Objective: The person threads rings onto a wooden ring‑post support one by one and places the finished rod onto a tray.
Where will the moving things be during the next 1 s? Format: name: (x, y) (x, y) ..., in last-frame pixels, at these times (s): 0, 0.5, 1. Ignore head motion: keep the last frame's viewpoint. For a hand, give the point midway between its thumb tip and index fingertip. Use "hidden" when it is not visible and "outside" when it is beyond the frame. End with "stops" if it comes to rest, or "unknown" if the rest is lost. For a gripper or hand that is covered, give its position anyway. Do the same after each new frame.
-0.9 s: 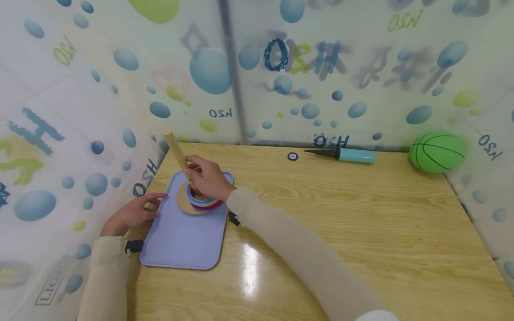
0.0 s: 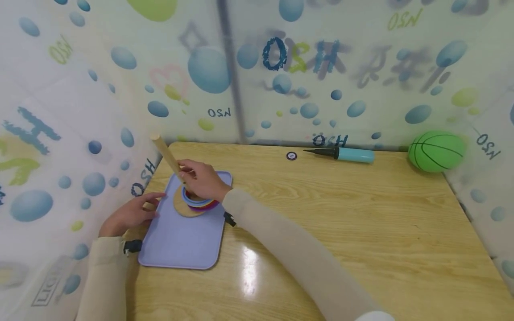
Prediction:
right hand: (171, 167) (180, 168) (208, 164)

